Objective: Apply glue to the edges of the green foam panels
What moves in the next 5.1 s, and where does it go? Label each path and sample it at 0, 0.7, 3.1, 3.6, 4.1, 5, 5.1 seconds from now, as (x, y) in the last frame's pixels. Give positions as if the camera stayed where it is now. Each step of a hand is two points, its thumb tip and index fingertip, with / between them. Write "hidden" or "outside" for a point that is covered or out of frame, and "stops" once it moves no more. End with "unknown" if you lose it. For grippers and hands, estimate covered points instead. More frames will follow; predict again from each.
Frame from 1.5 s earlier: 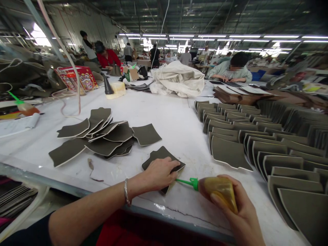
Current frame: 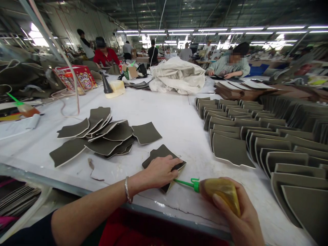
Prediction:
amber glue bottle with green nozzle: (219, 194) (249, 209) (248, 197) (241, 190) (229, 180) (210, 165) (209, 167)
green foam panel: (164, 165) (166, 169) (242, 159) stops
green foam panel: (146, 133) (146, 133) (159, 159) (158, 159) stops
left hand: (176, 171)/(184, 162) (171, 162)/(172, 153) (171, 176)/(170, 164) (171, 174)/(171, 162) (169, 164)/(172, 163) (166, 165)/(174, 157) (166, 165)/(174, 156)
right hand: (214, 194)/(220, 183) (261, 203)/(240, 191) (252, 197)/(245, 182) (242, 188)/(241, 176) unknown

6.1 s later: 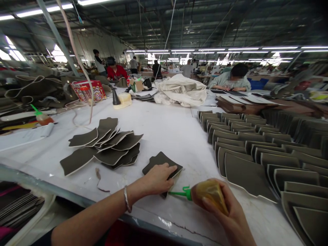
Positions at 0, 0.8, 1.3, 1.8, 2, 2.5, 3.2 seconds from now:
amber glue bottle with green nozzle: (208, 195) (214, 186) (211, 192) (214, 186) (216, 182) (208, 197) (208, 200)
right hand: (206, 191)/(211, 181) (209, 188)/(217, 178) (209, 187)/(215, 178) (211, 181)/(218, 174) (212, 181)/(219, 173) (206, 190)/(211, 183) (205, 193)/(209, 185)

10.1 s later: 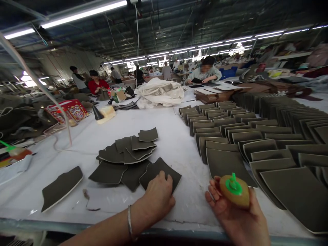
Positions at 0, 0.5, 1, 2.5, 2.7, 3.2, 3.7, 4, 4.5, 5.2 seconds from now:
amber glue bottle with green nozzle: (235, 191) (229, 190) (203, 185) (208, 187) (203, 201) (202, 208) (204, 205) (209, 196) (203, 205) (210, 192)
left hand: (169, 197)/(171, 184) (166, 181)/(177, 174) (166, 181)/(177, 173) (168, 182)/(176, 174) (168, 182)/(176, 173) (168, 183)/(175, 172) (169, 183)/(175, 172) stops
right hand: (248, 184)/(222, 178) (226, 188)/(230, 175) (197, 186)/(204, 170) (201, 191)/(210, 177) (199, 196)/(205, 182) (198, 202)/(203, 187) (199, 205)/(206, 188) (203, 200)/(211, 183) (199, 201)/(204, 184) (204, 189)/(212, 174)

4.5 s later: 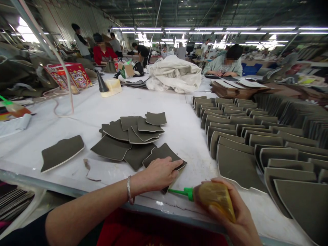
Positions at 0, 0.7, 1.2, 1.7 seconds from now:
amber glue bottle with green nozzle: (213, 200) (223, 189) (228, 184) (219, 192)
right hand: (212, 196)/(216, 180) (218, 185)/(228, 171) (221, 185)/(232, 172) (216, 187)/(223, 174)

